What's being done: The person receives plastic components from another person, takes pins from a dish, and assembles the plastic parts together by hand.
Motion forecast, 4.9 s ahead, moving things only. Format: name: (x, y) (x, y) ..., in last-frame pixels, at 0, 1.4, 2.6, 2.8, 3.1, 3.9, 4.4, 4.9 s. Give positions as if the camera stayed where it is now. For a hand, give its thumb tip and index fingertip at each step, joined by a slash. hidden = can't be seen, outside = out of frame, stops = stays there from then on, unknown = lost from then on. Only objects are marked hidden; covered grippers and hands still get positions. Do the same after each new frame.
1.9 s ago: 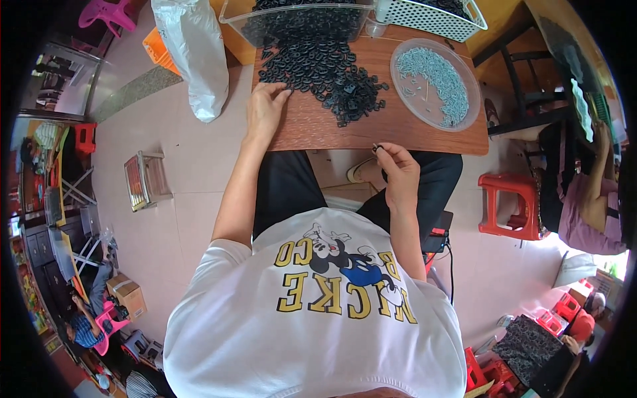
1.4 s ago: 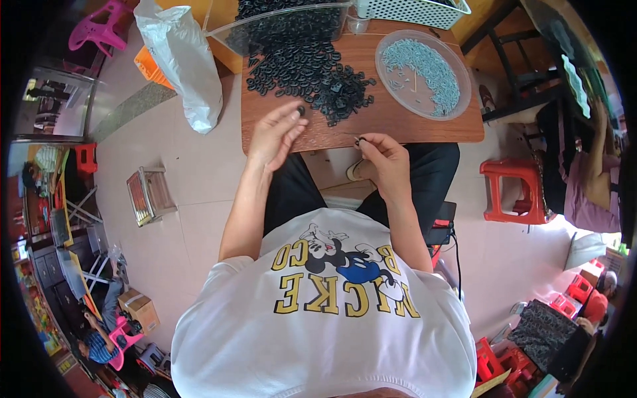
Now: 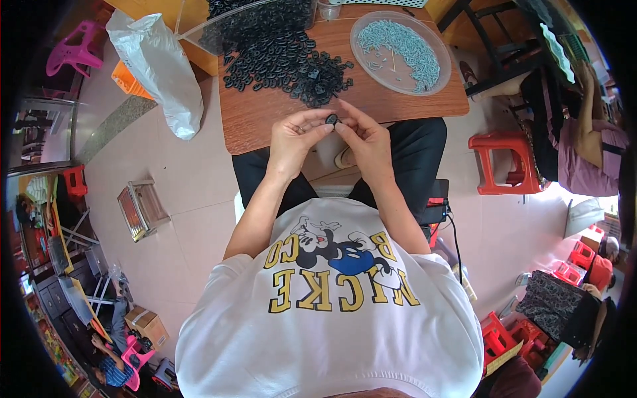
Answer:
left hand: (329, 128)/(330, 112) (332, 137)/(328, 120) outside outside (106, 366)/outside (345, 86)/(349, 80) (324, 133)/(326, 128) (283, 127)/(285, 124)
right hand: (339, 127)/(339, 109) (340, 133)/(339, 112) (382, 35)/(379, 29) outside (381, 55)/(383, 51) (387, 63)/(391, 66) (341, 127)/(336, 131) (319, 116)/(316, 107)

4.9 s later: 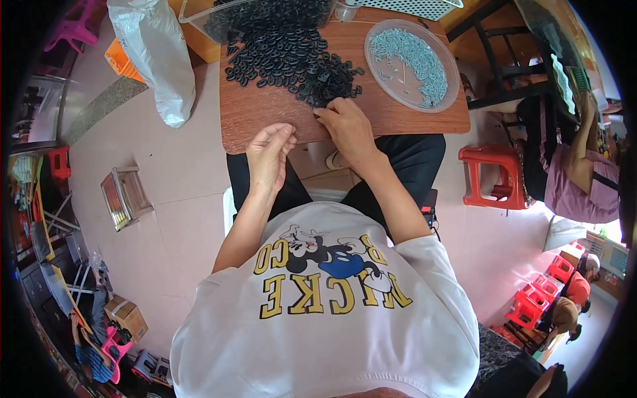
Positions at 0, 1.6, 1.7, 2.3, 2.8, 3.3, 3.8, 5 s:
small black plastic base piece: hidden (339, 116) (340, 117) (336, 123) (337, 125) (336, 129) (329, 126) (319, 125)
left hand: (286, 130)/(288, 126) (320, 114)/(315, 96) (320, 114)/(314, 95) (320, 120)/(318, 102) (322, 123)/(320, 106) (326, 128)/(321, 107) (316, 123)/(311, 105) (296, 124)/(300, 113)
right hand: (324, 121)/(321, 112) (345, 119)/(342, 107) (345, 120)/(342, 108) (340, 127)/(338, 119) (340, 130)/(338, 124) (338, 134)/(335, 127) (331, 130)/(330, 125) (324, 129)/(324, 123)

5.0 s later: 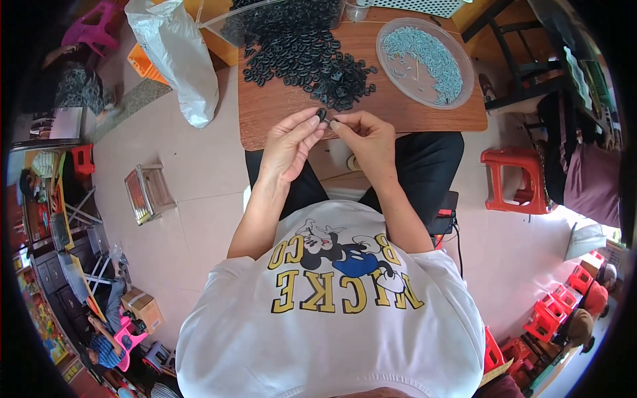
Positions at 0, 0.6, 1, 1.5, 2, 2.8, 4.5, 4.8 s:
small black plastic base piece: (332, 121) (334, 127) (334, 130) (338, 134) (343, 127) hidden hidden hidden
black oval plastic piece: (321, 113) (331, 123) (332, 128) (336, 133) (343, 127) hidden hidden hidden
left hand: (310, 121)/(314, 110) (327, 133)/(326, 119) (330, 140)/(327, 123) (330, 143)/(331, 130) (330, 145)/(327, 120) (284, 133)/(288, 124) (326, 133)/(328, 121) (321, 138)/(323, 130)
right hand: (336, 125)/(337, 120) (338, 130)/(336, 115) (338, 138)/(333, 118) (341, 142)/(337, 126) (348, 132)/(341, 121) (418, 80)/(421, 76) (355, 110)/(352, 111) (359, 113)/(359, 103)

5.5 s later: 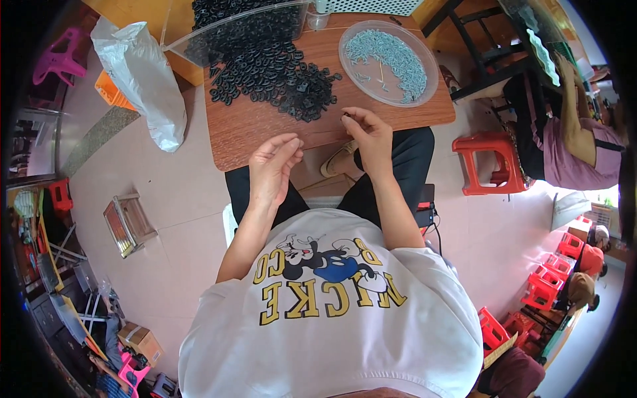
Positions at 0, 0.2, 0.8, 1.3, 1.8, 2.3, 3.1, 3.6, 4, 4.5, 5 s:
small black plastic base piece: (345, 115) (331, 126) (320, 135) (319, 138) (317, 135) (316, 144) (315, 143) (308, 133) (306, 127) (308, 130) (307, 133)
black oval plastic piece: hidden hidden hidden hidden hidden hidden hidden (262, 113) (294, 124) (304, 128) (305, 131)
left hand: (292, 144)/(294, 136) (299, 131)/(301, 123) (305, 135)/(306, 127) (306, 138)/(306, 129) (305, 137)/(308, 128) (306, 145)/(305, 128) (252, 94)/(245, 93) (260, 115)/(261, 109) (285, 129)/(288, 116) (298, 134)/(303, 119) (306, 148)/(303, 126)
right hand: (344, 122)/(345, 111) (334, 131)/(331, 116) (323, 139)/(320, 130) (323, 143)/(321, 135) (321, 141)/(319, 133) (319, 152)/(317, 144) (319, 147)/(316, 138) (312, 138)/(309, 131) (311, 133)/(310, 127) (313, 135)/(311, 125) (312, 141)/(307, 121)

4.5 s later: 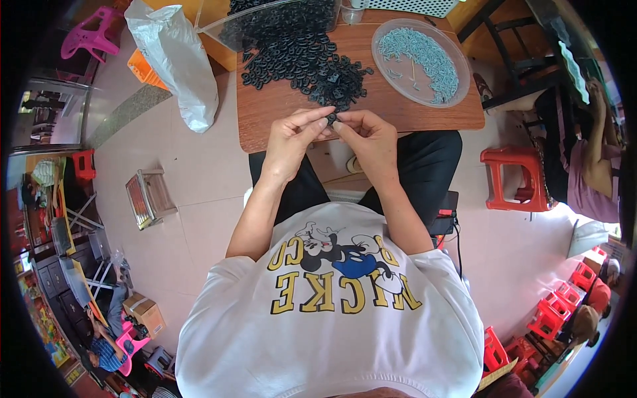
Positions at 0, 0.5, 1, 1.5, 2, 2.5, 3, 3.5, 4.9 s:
small black plastic base piece: hidden hidden hidden hidden hidden hidden (391, 113) (394, 157) (371, 112)
left hand: (324, 123)/(331, 109) (332, 138)/(330, 116) (329, 141)/(330, 125) (315, 135)/(304, 106) (256, 115)/(254, 106) (256, 91)/(254, 77) (281, 93)/(284, 80) (389, 65)/(390, 61) (353, 104)/(357, 98)
right hand: (340, 125)/(338, 115) (338, 131)/(334, 111) (337, 137)/(335, 122) (362, 68)/(361, 59) (379, 85)/(373, 69) (383, 107)/(379, 91) (394, 118)/(393, 104) (399, 158)/(396, 153) (377, 115)/(371, 107)

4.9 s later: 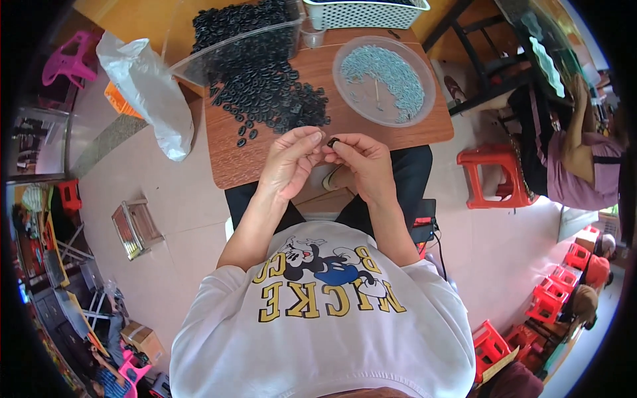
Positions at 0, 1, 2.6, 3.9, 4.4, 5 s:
small black plastic base piece: (332, 142) (329, 149) (318, 167) (309, 158) (310, 161) (308, 164)
left hand: (314, 137)/(317, 130) (313, 149)/(313, 135) (309, 166)/(309, 152) (289, 150)/(296, 138) (292, 155)/(298, 145) (296, 159)/(297, 150)
right hand: (338, 145)/(332, 136) (332, 154)/(330, 140) (322, 171)/(321, 163) (314, 160)/(310, 154) (315, 162)/(315, 158) (312, 165)/(310, 162)

